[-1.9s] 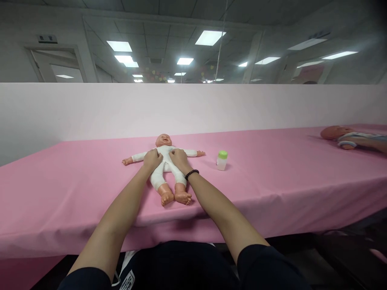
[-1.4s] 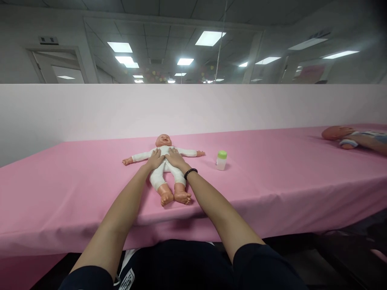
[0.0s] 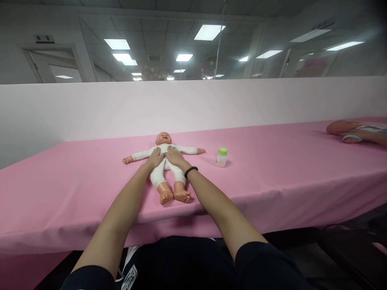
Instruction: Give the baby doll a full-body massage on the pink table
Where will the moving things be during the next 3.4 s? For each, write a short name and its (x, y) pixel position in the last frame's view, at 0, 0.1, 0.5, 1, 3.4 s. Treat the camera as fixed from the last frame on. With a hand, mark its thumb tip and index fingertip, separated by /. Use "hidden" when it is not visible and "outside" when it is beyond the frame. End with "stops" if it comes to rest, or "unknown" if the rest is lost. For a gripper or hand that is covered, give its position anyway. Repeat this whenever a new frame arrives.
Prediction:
right hand: (166, 153)/(168, 148) (166, 152)/(171, 150) (166, 152)/(163, 151) (166, 152)/(169, 154) (178, 149)/(177, 147)

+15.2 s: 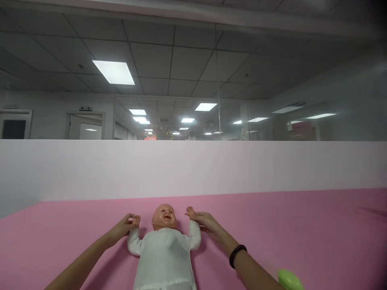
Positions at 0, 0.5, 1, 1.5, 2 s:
baby doll in white onesie: (165, 270) (165, 274) (164, 283) (165, 276) (164, 284)
left hand: (141, 223)/(138, 221) (122, 281)/(132, 276) (140, 225)/(135, 232) (114, 288)/outside (140, 223)/(136, 231)
right hand: (190, 217)/(188, 215) (211, 270)/(202, 266) (190, 225)/(194, 230) (214, 274)/(216, 283) (189, 223)/(190, 224)

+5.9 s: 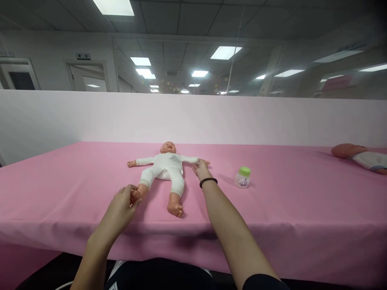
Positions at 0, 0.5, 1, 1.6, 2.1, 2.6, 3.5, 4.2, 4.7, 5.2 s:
left hand: (139, 195)/(137, 195) (158, 162)/(160, 161) (143, 182)/(141, 180) (141, 190)/(136, 192) (158, 165)/(158, 164) (136, 188)/(133, 186) (138, 183)/(133, 181) (138, 191)/(132, 190) (158, 164)/(157, 163) (140, 205)/(137, 201)

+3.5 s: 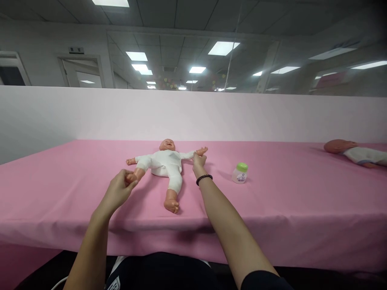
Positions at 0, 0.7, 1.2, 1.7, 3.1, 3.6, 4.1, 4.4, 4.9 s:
left hand: (137, 180)/(132, 179) (138, 188)/(132, 188) (157, 162)/(156, 160) (140, 202)/(137, 198) (154, 153)/(153, 149) (153, 153)/(152, 148) unknown

